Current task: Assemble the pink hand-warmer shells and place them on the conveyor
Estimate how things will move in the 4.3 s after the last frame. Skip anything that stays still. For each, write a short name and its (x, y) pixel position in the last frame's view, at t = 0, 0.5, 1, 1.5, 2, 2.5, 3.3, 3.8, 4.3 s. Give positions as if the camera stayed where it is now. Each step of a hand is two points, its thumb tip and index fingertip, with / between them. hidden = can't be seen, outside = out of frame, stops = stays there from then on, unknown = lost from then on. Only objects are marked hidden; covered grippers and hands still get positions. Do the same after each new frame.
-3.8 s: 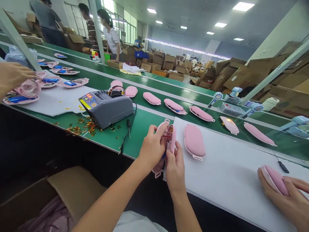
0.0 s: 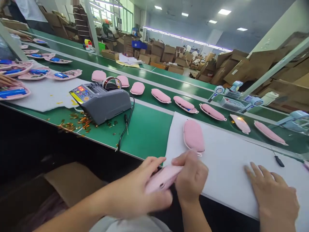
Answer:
pink hand-warmer shell: (163, 179) (159, 146) (163, 136) (165, 136) (195, 88) (181, 88) (192, 87) stops
pink hand-warmer shell: (161, 96) (161, 96) (161, 96) (161, 96) (169, 91) (166, 89) (174, 140) (163, 139) (161, 137)
left hand: (170, 186)/(172, 164) (153, 150)/(159, 140) (155, 136)/(159, 133) (155, 136)/(161, 131) (169, 81)/(165, 81) (169, 86)/(165, 83) (174, 134)/(174, 126) (156, 129)/(163, 133) (153, 128)/(165, 133)
right hand: (189, 152)/(176, 166) (172, 151)/(170, 145) (171, 138)/(170, 133) (169, 141)/(168, 136) (198, 88)/(198, 92) (176, 84)/(176, 85) (194, 130)/(185, 127) (177, 144)/(175, 136) (177, 139)/(170, 136)

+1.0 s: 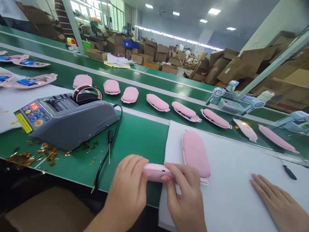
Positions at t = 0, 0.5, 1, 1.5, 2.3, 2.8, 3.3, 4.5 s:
pink hand-warmer shell: (157, 172) (160, 169) (195, 96) (178, 95) (194, 99) stops
pink hand-warmer shell: (158, 102) (158, 102) (164, 97) (161, 95) (176, 179) (160, 171) (157, 168) (161, 160)
left hand: (146, 171)/(152, 165) (147, 170)/(155, 162) (163, 87)/(158, 87) (163, 93)/(158, 89) (174, 175)/(172, 151) (147, 160)/(158, 160) (142, 159)/(161, 163) (139, 162)/(163, 164)
right hand: (170, 174)/(167, 165) (166, 173)/(165, 164) (198, 95)/(198, 99) (172, 90)/(172, 91) (200, 160)/(187, 151) (177, 175)/(175, 162) (177, 169)/(167, 161) (161, 155)/(159, 161)

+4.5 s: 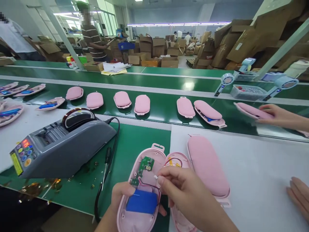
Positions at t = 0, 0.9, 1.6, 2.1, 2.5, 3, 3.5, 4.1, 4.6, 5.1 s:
pink hand-warmer shell: (155, 192) (161, 194) (168, 197) (162, 194) (161, 201) (165, 203) (168, 202) (163, 197) (167, 193) (158, 194)
right hand: (158, 180)/(156, 189) (162, 180)/(164, 185) (185, 159)/(178, 157) (177, 168)/(171, 171) (161, 178)/(166, 191) (165, 183)/(172, 196) (168, 181)/(176, 194) (291, 192)/(253, 162) (184, 212)/(187, 189) (171, 213)/(173, 183)

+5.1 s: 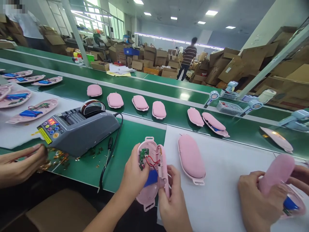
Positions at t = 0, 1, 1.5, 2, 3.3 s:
left hand: (146, 160)/(142, 144) (146, 157)/(152, 153) (150, 159)/(155, 160) (152, 158)/(147, 143) (144, 159)/(157, 141)

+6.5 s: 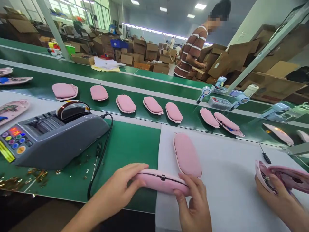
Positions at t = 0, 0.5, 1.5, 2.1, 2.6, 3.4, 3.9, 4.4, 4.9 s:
pink hand-warmer shell: (162, 182) (161, 184) (142, 178) (157, 174) (157, 176) (155, 180) (150, 179) (147, 175) (149, 187)
left hand: (146, 180)/(150, 168) (150, 186)/(150, 175) (139, 184)/(146, 174) (147, 176)/(150, 169) (145, 178)/(148, 169) (143, 181)/(148, 167) (133, 178)/(136, 165) (134, 172)/(138, 166) (120, 185)/(125, 175)
right hand: (177, 189)/(178, 178) (174, 193)/(175, 185) (151, 181)/(146, 176) (164, 178)/(165, 172) (164, 184)/(164, 172) (163, 186)/(162, 177) (158, 185)/(161, 174) (154, 178)/(159, 170) (165, 201)/(166, 188)

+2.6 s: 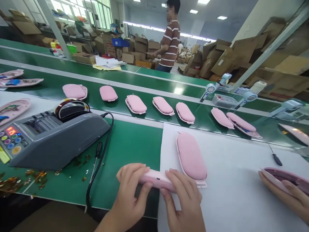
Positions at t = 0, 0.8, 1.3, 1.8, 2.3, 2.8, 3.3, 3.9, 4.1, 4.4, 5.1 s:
pink hand-warmer shell: (157, 179) (156, 184) (150, 182) (147, 179) (149, 191) (152, 172) (149, 170) (159, 176) (160, 177) (160, 177) (156, 178)
black-handled screwdriver: (98, 153) (98, 153) (98, 153) (98, 153) (98, 153) (95, 157) (175, 179) (199, 175) (198, 177) (201, 181) (196, 170)
left hand: (145, 182)/(148, 172) (143, 185)/(148, 170) (132, 181)/(135, 168) (133, 175)/(138, 169) (118, 190)/(124, 178) (81, 174)/(82, 183) (155, 200)/(156, 205) (153, 148)/(153, 148) (152, 148)/(153, 148) (152, 148)/(153, 149) (151, 150)/(152, 151)
right hand: (166, 189)/(166, 175) (164, 191)/(163, 181) (159, 189)/(162, 178) (155, 182)/(160, 173) (167, 206)/(168, 192) (164, 174)/(167, 165) (179, 180)/(167, 178) (203, 172)/(195, 171) (200, 169)/(194, 169) (201, 172)/(194, 172) (195, 159)/(189, 165)

